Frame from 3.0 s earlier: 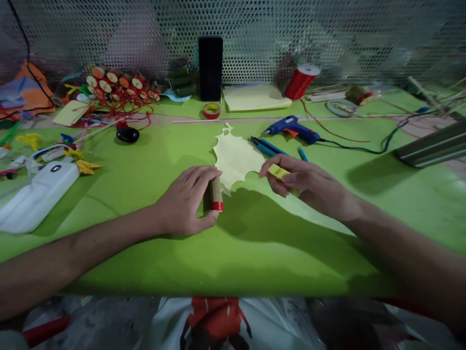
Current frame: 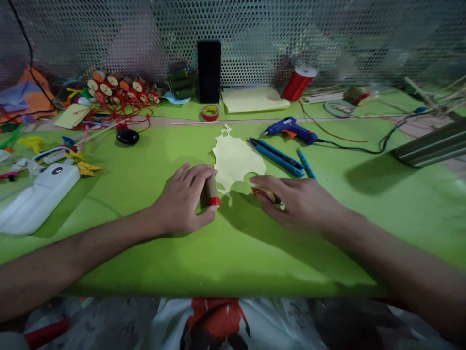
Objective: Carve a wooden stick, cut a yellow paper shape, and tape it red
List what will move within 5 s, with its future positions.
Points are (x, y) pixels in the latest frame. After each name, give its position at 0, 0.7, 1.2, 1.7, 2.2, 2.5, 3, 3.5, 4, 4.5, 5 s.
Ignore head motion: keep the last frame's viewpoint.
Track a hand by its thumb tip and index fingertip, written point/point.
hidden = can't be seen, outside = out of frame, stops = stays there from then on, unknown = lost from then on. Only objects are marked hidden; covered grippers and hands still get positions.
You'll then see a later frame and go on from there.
small plastic box with yellow lid: (265, 195) (266, 197) (264, 198) (262, 198) (261, 194) (263, 197) (254, 195) (258, 184) (262, 181) (263, 192) (258, 198)
right hand: (260, 195)/(250, 184) (261, 194)/(260, 189) (256, 195)/(255, 196) (256, 196)/(253, 195) (259, 198)/(251, 192) (259, 197)/(254, 193) (258, 200)/(257, 199) (261, 188)/(266, 189) (272, 179)/(268, 175) (269, 190)/(254, 177) (266, 191)/(244, 181)

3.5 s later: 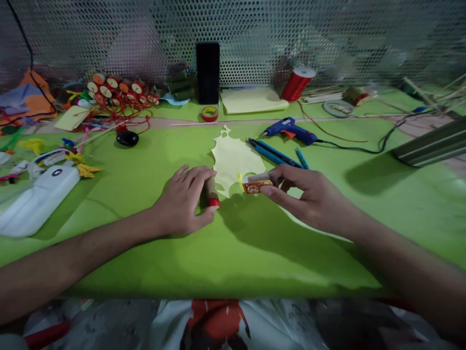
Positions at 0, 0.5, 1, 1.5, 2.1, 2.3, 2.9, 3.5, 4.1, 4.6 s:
bamboo tube with red tape: (211, 191) (210, 189) (211, 190) (210, 190) (210, 189) (210, 190) (210, 189) (220, 195) stops
small plastic box with yellow lid: (257, 185) (261, 182) (262, 193) (257, 199) (259, 195) (269, 178) (278, 168) (246, 202) (246, 212) (261, 187)
left hand: (213, 206)/(216, 175) (212, 203)/(212, 174) (214, 203)/(213, 173) (213, 203)/(214, 173) (213, 203)/(213, 173) (213, 203)/(213, 174) (213, 204)/(215, 174) (238, 224)/(234, 185) (230, 218)/(230, 208) (224, 206)/(236, 186)
right hand: (260, 188)/(265, 190) (271, 180)/(266, 176) (268, 190)/(252, 178) (265, 192)/(243, 182) (262, 192)/(249, 186) (273, 175)/(271, 167) (281, 159)/(273, 156) (250, 197)/(241, 188) (249, 213)/(237, 203) (267, 188)/(254, 183)

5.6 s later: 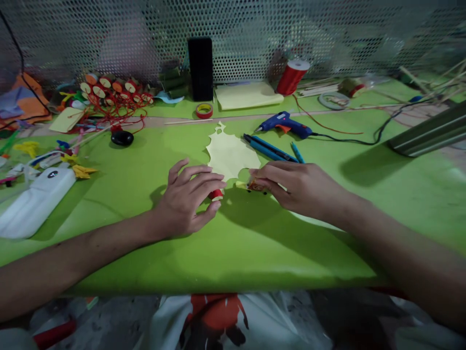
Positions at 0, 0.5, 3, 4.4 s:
small plastic box with yellow lid: (255, 184) (263, 165) (268, 148) (201, 218)
left hand: (219, 201)/(223, 187) (219, 200)/(223, 188) (167, 243)/(176, 208) (203, 221)/(207, 214)
right hand: (260, 181)/(249, 182) (269, 158)/(259, 147) (273, 147)/(255, 147) (263, 190)/(261, 194)

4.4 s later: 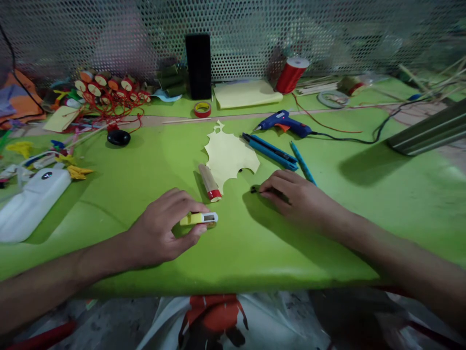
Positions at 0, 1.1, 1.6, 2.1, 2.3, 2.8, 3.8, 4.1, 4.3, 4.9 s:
left hand: (202, 222)/(206, 216) (211, 223)/(206, 218) (210, 221)/(211, 214) (210, 221)/(212, 213) (210, 221)/(212, 213) (210, 221)/(212, 214) (210, 223)/(210, 216) (209, 222)/(207, 218) (209, 223)/(207, 219) (203, 226)/(213, 216)
right hand: (262, 190)/(261, 195) (220, 212)/(212, 220) (237, 195)/(226, 199) (256, 192)/(252, 190) (257, 190)/(255, 192) (258, 189)/(255, 191) (224, 211)/(222, 219) (215, 221)/(215, 224) (216, 220)/(216, 223) (227, 240)/(234, 219)

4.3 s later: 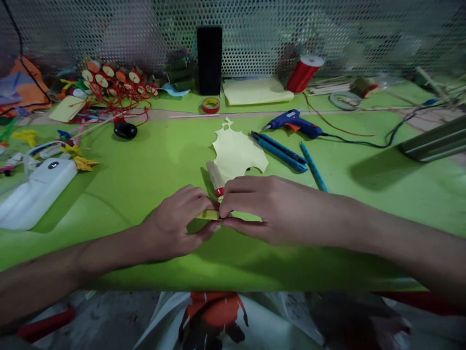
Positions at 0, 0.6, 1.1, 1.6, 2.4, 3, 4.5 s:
bamboo tube with red tape: (216, 179) (216, 179) (216, 179) (216, 179) (224, 176) (239, 163) (227, 178)
small plastic box with yellow lid: (210, 215) (216, 219) (207, 232) (200, 209) (195, 193) (193, 184) (185, 188)
left hand: (216, 220)/(214, 216) (211, 223)/(221, 214) (231, 255)/(221, 214) (202, 213)/(213, 200) (203, 190)/(208, 182) (209, 181)/(207, 176) (209, 185)/(205, 173)
right hand: (225, 218)/(224, 220) (234, 238)/(241, 217) (217, 236)/(228, 242) (208, 222)/(225, 212) (232, 179)/(240, 188) (253, 161)/(257, 180) (240, 188)/(240, 175)

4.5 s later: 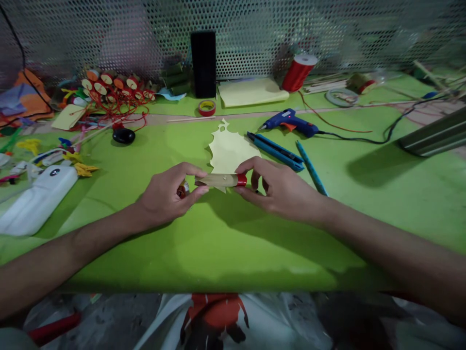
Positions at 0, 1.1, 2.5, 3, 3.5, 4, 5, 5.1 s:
bamboo tube with red tape: (222, 180) (220, 185) (225, 211) stops
small plastic box with yellow lid: (182, 191) (184, 193) (192, 211) stops
left hand: (205, 187)/(201, 176) (209, 190)/(206, 181) (209, 213)/(215, 204) stops
right hand: (236, 189)/(236, 176) (235, 195)/(233, 188) (237, 207)/(229, 208) (237, 210)/(227, 208) (240, 216)/(232, 209) (237, 214)/(231, 208) (236, 216)/(228, 213) (236, 216)/(227, 213)

